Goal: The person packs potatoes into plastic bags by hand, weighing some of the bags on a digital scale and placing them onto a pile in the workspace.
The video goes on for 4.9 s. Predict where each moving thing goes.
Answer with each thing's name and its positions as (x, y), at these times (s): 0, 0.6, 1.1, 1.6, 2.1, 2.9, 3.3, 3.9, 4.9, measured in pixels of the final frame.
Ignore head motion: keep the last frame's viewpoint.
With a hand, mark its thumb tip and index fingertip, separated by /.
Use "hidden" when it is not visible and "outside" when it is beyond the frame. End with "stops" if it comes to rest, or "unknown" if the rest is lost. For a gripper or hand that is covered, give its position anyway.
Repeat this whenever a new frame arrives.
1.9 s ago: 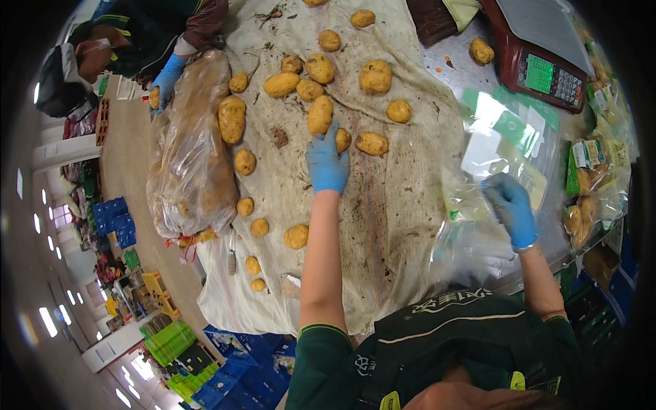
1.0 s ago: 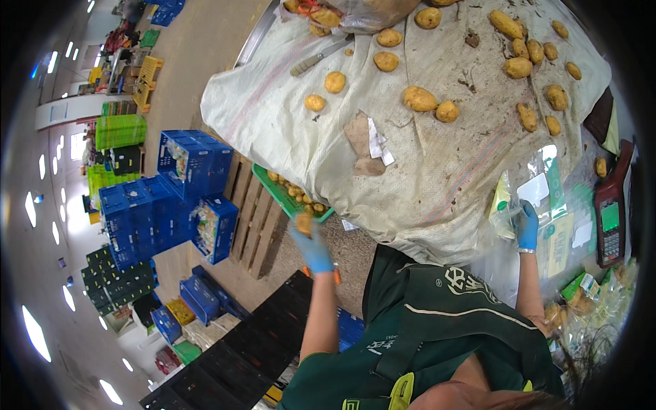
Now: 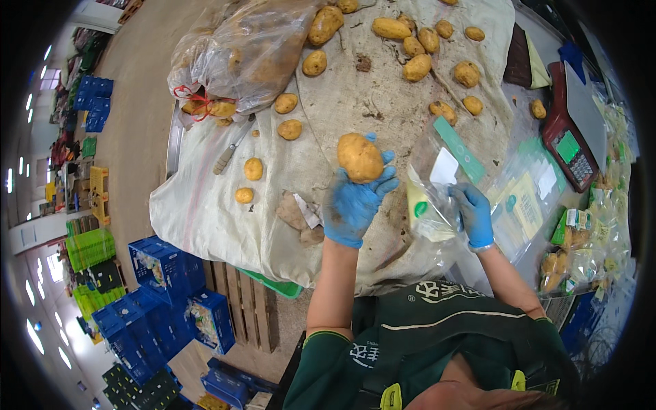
oval yellow potato: (360, 157) (413, 175) (441, 127) (445, 129) (458, 131) (452, 160) (473, 159) (521, 139) (496, 148)
oval yellow potato: (315, 64) (315, 64) (315, 64) (382, 72) (432, 171) (479, 183) (498, 178) (546, 160) (521, 177)
round yellow potato: (465, 74) (465, 74) (465, 74) (465, 74) (465, 74) (465, 67) (492, 108) hidden hidden
oblong yellow potato: (416, 68) (416, 68) (416, 68) (416, 68) (416, 68) (416, 68) (416, 68) (416, 68) (492, 182)
clear printed plastic bag: (441, 184) (436, 194) (431, 173) (427, 167) (434, 161) (432, 197) (447, 193) (476, 183) (471, 179)
left hand: (333, 171)/(368, 143) (402, 220)/(408, 192) (308, 93)/(302, 74) (352, 60)/(392, 66) (434, 189)/(417, 158) (473, 66)/(461, 63) (486, 93)/(488, 103) (485, 205)/(474, 170) (489, 200)/(477, 150)
right hand: (453, 191)/(448, 193) (467, 172)/(457, 167) (432, 189)/(422, 197) (425, 176)/(414, 179) (442, 159)/(435, 156) (435, 204)/(423, 203) (452, 187)/(439, 191) (513, 187)/(501, 172) (482, 173)/(466, 175)

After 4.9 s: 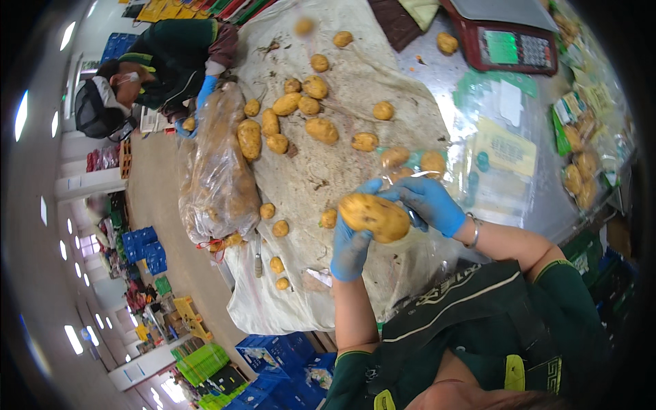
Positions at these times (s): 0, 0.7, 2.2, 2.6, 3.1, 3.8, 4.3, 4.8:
clear printed plastic bag: (412, 184) (498, 2) (561, 131) (583, 179) stops
clear printed plastic bag: hidden hidden (490, 157) (490, 157) (486, 171) (440, 164) (433, 137) (429, 147)
left hand: (374, 237)/(370, 182) (386, 225)/(389, 212) (428, 216)/(428, 205) (439, 229)/(439, 211) (486, 243)/(490, 216) (446, 213)/(442, 201) (378, 279)/(379, 284) (371, 274)/(374, 278)

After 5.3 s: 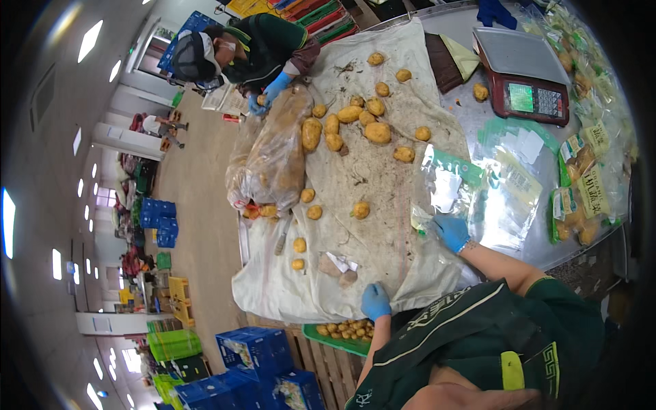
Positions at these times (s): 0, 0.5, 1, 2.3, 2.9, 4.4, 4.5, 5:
large long potato: (311, 134) (311, 134) (317, 129) (337, 153) (367, 188) (454, 196) (458, 187) (462, 160)
clear printed plastic bag: (447, 193) (452, 194) (464, 207) (461, 208) (451, 200) (435, 224) (453, 182) (445, 182)
left hand: (378, 282)/(377, 290) (359, 263)/(361, 259) (323, 137)/(309, 118) (348, 162)/(327, 144) (385, 199)/(347, 169) (352, 185)/(363, 182) (370, 178)/(375, 172) (391, 141)/(381, 123)
right hand: (436, 224)/(436, 222) (467, 199)/(462, 204) (451, 224)/(450, 220) (446, 215)/(445, 216) (438, 208)/(438, 210) (459, 208)/(448, 209) (478, 171)/(469, 167) (425, 192)/(418, 183)

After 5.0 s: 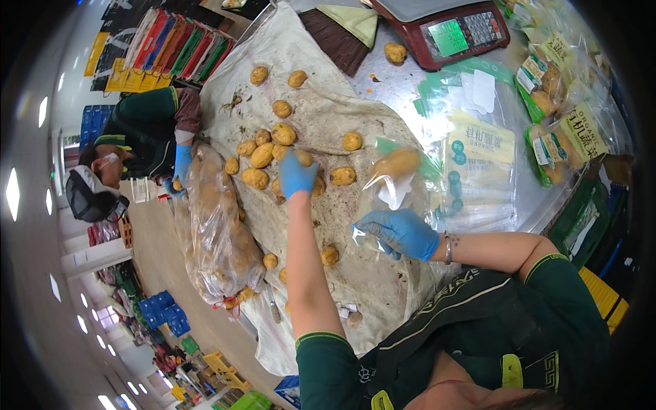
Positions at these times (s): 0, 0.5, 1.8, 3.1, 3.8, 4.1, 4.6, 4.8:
large long potato: (396, 164) (373, 182) hidden hidden hidden hidden hidden hidden
large oval potato: (301, 159) (357, 270) hidden hidden hidden hidden hidden hidden
clear printed plastic bag: (390, 190) (370, 202) outside (534, 4) (564, 96) (598, 117) hidden hidden
clear printed plastic bag: hidden hidden hidden (475, 147) (475, 147) (475, 147) (467, 160) (453, 156)
left hand: (312, 162)/(292, 149) (341, 282)/(344, 254) (401, 246)/(400, 233) (413, 251)/(413, 239) (425, 253)/(424, 243) (409, 253)/(407, 242) (419, 254)/(416, 237) (462, 227)/(465, 215)
right hand: (370, 232)/(357, 223) (355, 239)/(351, 236) outside unknown

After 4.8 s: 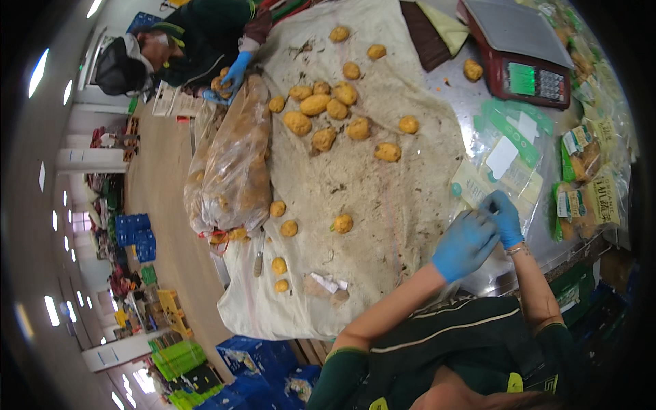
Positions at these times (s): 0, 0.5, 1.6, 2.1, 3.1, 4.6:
oblong yellow potato: (297, 123) (297, 123) (426, 225) (430, 173) (453, 149) (443, 152)
long yellow potato: (315, 105) (315, 105) (315, 105) (315, 105) (324, 163) (450, 171)
oval yellow potato: (345, 93) (345, 93) (345, 93) (345, 93) (345, 93) (382, 107)
clear printed plastic bag: (494, 174) (464, 171) (451, 204) (425, 200) (422, 199) (427, 186)
left hand: (486, 237)/(491, 227) (324, 132)/(320, 129) (428, 236)/(421, 210) (349, 213)/(353, 206) (292, 174)/(342, 145) (384, 113)/(377, 95)
right hand: (482, 208)/(487, 206) (479, 193)/(478, 179) (435, 203)/(428, 202) (414, 232)/(407, 226) (432, 177)/(418, 177) (413, 217)/(406, 209)

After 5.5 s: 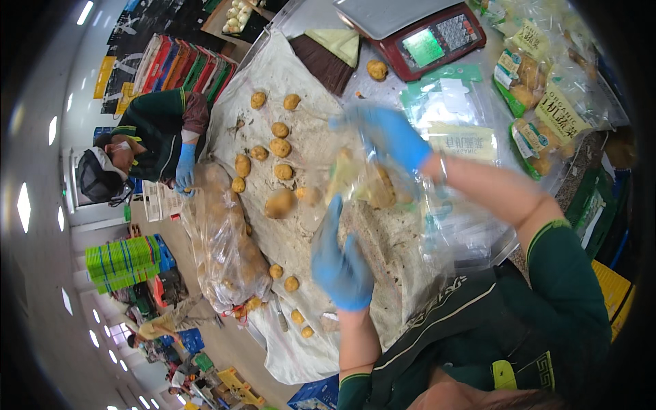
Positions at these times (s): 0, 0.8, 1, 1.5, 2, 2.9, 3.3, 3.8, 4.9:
round yellow potato: (308, 195) (308, 195) (308, 195) (308, 195) (308, 195) (308, 195) (308, 195) (308, 195) (385, 220)
clear printed plastic bag: (361, 179) (377, 3) (372, 6) (346, 19) (537, 3) (564, 101) hidden hidden hidden
clear printed plastic bag: hidden (466, 147) (466, 147) (466, 147) (466, 147) (466, 147) (454, 153) (448, 170) (404, 206)
left hand: (348, 235)/(334, 205) (388, 267)/(388, 256) (396, 263)/(397, 252) (404, 264)/(403, 252) (413, 252)/(413, 241) (421, 262)/(420, 252) (415, 259)/(412, 249) (372, 233)/(373, 225) (390, 224)/(367, 210)
right hand: (349, 124)/(339, 128) outside outside (335, 6)/outside unknown

